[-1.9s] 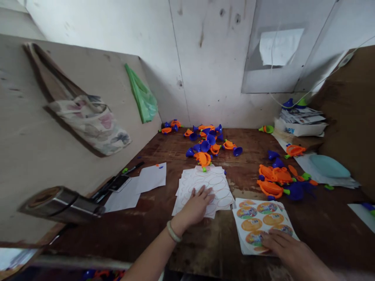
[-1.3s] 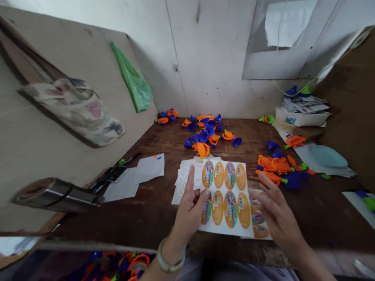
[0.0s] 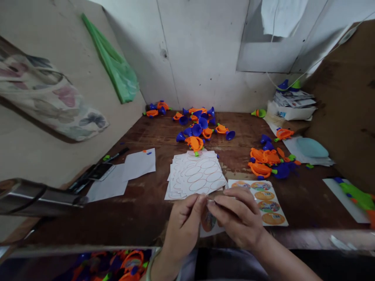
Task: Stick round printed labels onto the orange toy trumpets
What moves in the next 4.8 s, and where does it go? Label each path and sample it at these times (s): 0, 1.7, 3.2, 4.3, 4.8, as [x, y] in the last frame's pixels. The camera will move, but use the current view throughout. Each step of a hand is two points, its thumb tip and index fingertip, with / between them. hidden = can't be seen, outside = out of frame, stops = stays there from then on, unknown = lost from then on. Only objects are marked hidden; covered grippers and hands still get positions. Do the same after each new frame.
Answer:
sheet of oval printed labels: [211, 219] [202, 165] stops
orange toy trumpet: [194, 144] [193, 142] [206, 184] stops
orange oval barcode label: hidden [209, 195] [218, 179] [215, 184] [212, 182]
colourful oval picture label: hidden [220, 181] [231, 152] [239, 150] [256, 137]
left hand: [206, 192]/[207, 215] [196, 134]/[192, 133] [215, 190]/[208, 180] [211, 197]/[207, 185] [205, 194]/[195, 177]
right hand: [218, 216]/[205, 219] [226, 200]/[227, 183] [216, 184]/[238, 158] [220, 177]/[238, 158] [222, 171]/[249, 149]

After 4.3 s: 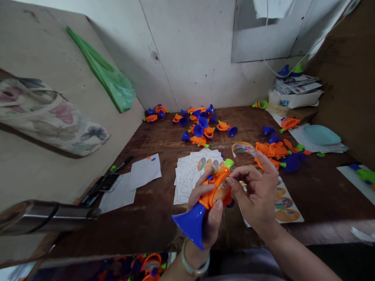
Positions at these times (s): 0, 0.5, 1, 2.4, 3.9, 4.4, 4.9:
sheet of oval printed labels: [206, 168] [206, 168] [206, 168] [206, 168] [210, 178] [207, 178] [202, 195]
orange toy trumpet: [213, 193] [213, 192] [211, 181] [199, 181] [163, 189] [149, 200] [149, 200]
orange oval barcode label: [221, 191] [218, 188] hidden hidden hidden [154, 199] [154, 199]
colourful oval picture label: [244, 148] [260, 132] [228, 160] [222, 184] hidden hidden hidden
left hand: [219, 201]/[213, 190] [212, 198]/[200, 182] [228, 205]/[207, 174] [217, 194]/[207, 173] [173, 195]/[168, 178] [199, 190]/[180, 174] [195, 186]/[198, 176]
right hand: [227, 179]/[243, 157] [228, 172]/[254, 146] [224, 193]/[241, 169] [216, 187]/[227, 176] [217, 173]/[216, 159] [209, 173]/[209, 168] [211, 188]/[204, 180]

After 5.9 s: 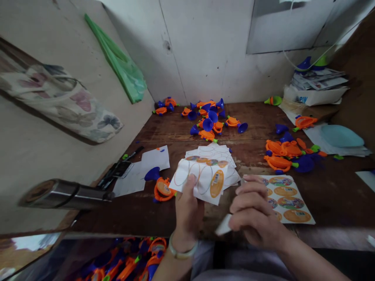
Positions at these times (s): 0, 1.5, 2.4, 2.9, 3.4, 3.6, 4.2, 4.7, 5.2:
sheet of oval printed labels: [200, 176] [217, 171] [218, 162] stops
orange toy trumpet: [206, 136] [206, 136] [224, 162] [236, 194] [231, 187] [229, 186] [230, 183] stops
orange oval barcode label: [224, 226] [216, 240] [264, 130] [247, 147] [239, 185] [236, 187] stops
colourful oval picture label: hidden hidden [287, 128] [273, 135] [273, 140] [271, 143] [270, 146] [272, 146] [269, 145]
left hand: [197, 171]/[197, 166] [210, 164]/[203, 156] [219, 171]/[223, 166] [236, 193]/[227, 171] [236, 210]/[222, 173] [234, 203]/[220, 173] [233, 193]/[222, 173] stops
right hand: [239, 205]/[228, 220] [226, 241]/[219, 253] [252, 175]/[297, 149] [253, 164]/[286, 142] [241, 184]/[285, 153] [240, 187]/[285, 157] [241, 187]/[291, 159] [243, 185]/[291, 158] [242, 185]/[288, 158]

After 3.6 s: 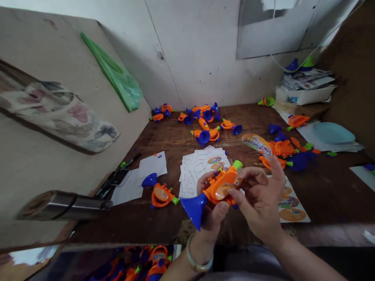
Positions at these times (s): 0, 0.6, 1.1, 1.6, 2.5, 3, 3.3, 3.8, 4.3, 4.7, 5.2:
orange toy trumpet: [219, 188] [220, 185] [222, 185] [221, 184] [219, 187] [219, 183] [220, 183] [217, 184] [219, 185] [215, 182] [219, 175]
orange oval barcode label: [226, 189] [226, 189] [228, 188] [227, 188] [228, 188] [228, 186] [228, 185] [224, 186] [223, 187] [219, 184] [220, 179]
colourful oval picture label: [257, 144] [256, 147] [258, 147] [255, 146] [252, 140] [249, 140] [247, 140] [240, 144] [258, 130] [229, 155] [235, 155]
left hand: [225, 205]/[212, 176] [224, 195]/[215, 176] [225, 194]/[215, 175] [224, 193]/[215, 175] [221, 196]/[212, 179] [219, 195]/[211, 176] [219, 193]/[213, 175] [217, 194]/[208, 177] [216, 192]/[209, 175] [211, 181]/[208, 175] [212, 182]/[216, 179]
right hand: [231, 188]/[269, 157] [233, 188]/[273, 159] [234, 187]/[274, 158] [234, 187]/[271, 158] [235, 175]/[254, 151] unknown

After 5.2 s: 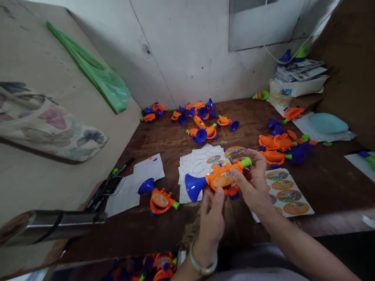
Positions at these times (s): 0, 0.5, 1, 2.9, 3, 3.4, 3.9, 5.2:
sheet of oval printed labels: [207, 165] [207, 165] [207, 165] [212, 176] [214, 176] [212, 177] [214, 188] [227, 223]
orange toy trumpet: [161, 201] [161, 201] [161, 201] [167, 197] [166, 197] hidden hidden hidden
orange toy trumpet: [223, 177] [209, 183] [213, 184] [152, 194] [151, 195] hidden hidden hidden
colourful oval picture label: [237, 153] [201, 192] [219, 188] [158, 191] [156, 191] hidden hidden hidden
left hand: [216, 184]/[218, 179] [219, 192]/[204, 170] [219, 201]/[205, 174] [159, 192]/[151, 189] [161, 191]/[152, 188] unknown
right hand: [229, 170]/[245, 154] [215, 220]/[211, 192] [220, 183]/[231, 176] [217, 170]/[220, 159] [216, 168]/[217, 159] [215, 169]/[215, 161] [222, 163]/[215, 156] [240, 197]/[225, 203]

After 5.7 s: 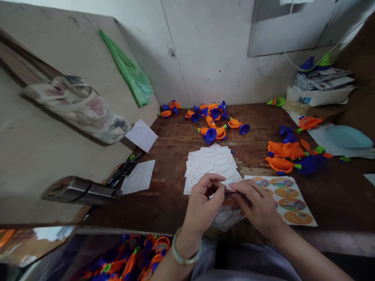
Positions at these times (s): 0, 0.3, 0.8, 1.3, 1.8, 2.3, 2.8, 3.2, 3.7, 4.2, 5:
sheet of oval printed labels: [229, 209] [231, 209] [231, 192] [231, 189] [224, 174] [212, 158] stops
orange toy trumpet: [207, 133] [207, 133] [207, 133] [207, 133] [207, 133] [209, 131] [233, 173] [225, 175] [225, 173] [225, 172] [221, 176]
orange oval barcode label: hidden hidden [216, 209] [213, 225] [210, 240] [248, 158] [252, 137] [238, 177] [233, 177] [233, 177] [228, 178]
colourful oval picture label: hidden hidden hidden hidden hidden [266, 144] [276, 135] [279, 126] [257, 135] [256, 136] [252, 139]
left hand: [227, 189]/[224, 183] [227, 194]/[224, 187] [215, 174]/[210, 168] [226, 179]/[222, 174] [217, 151]/[216, 150] [211, 131]/[212, 131] [224, 187]/[222, 165] [226, 187]/[218, 173] [233, 190]/[223, 175] [229, 185]/[222, 176] [224, 183]/[219, 179]
right hand: [235, 191]/[226, 191] [238, 195]/[226, 196] [234, 219]/[221, 224] [238, 193]/[232, 179] [228, 238]/[219, 240] [256, 177]/[271, 156] [239, 165]/[270, 142] [248, 166]/[277, 140] [237, 171]/[264, 146] [237, 171]/[263, 145] [235, 167]/[260, 146]

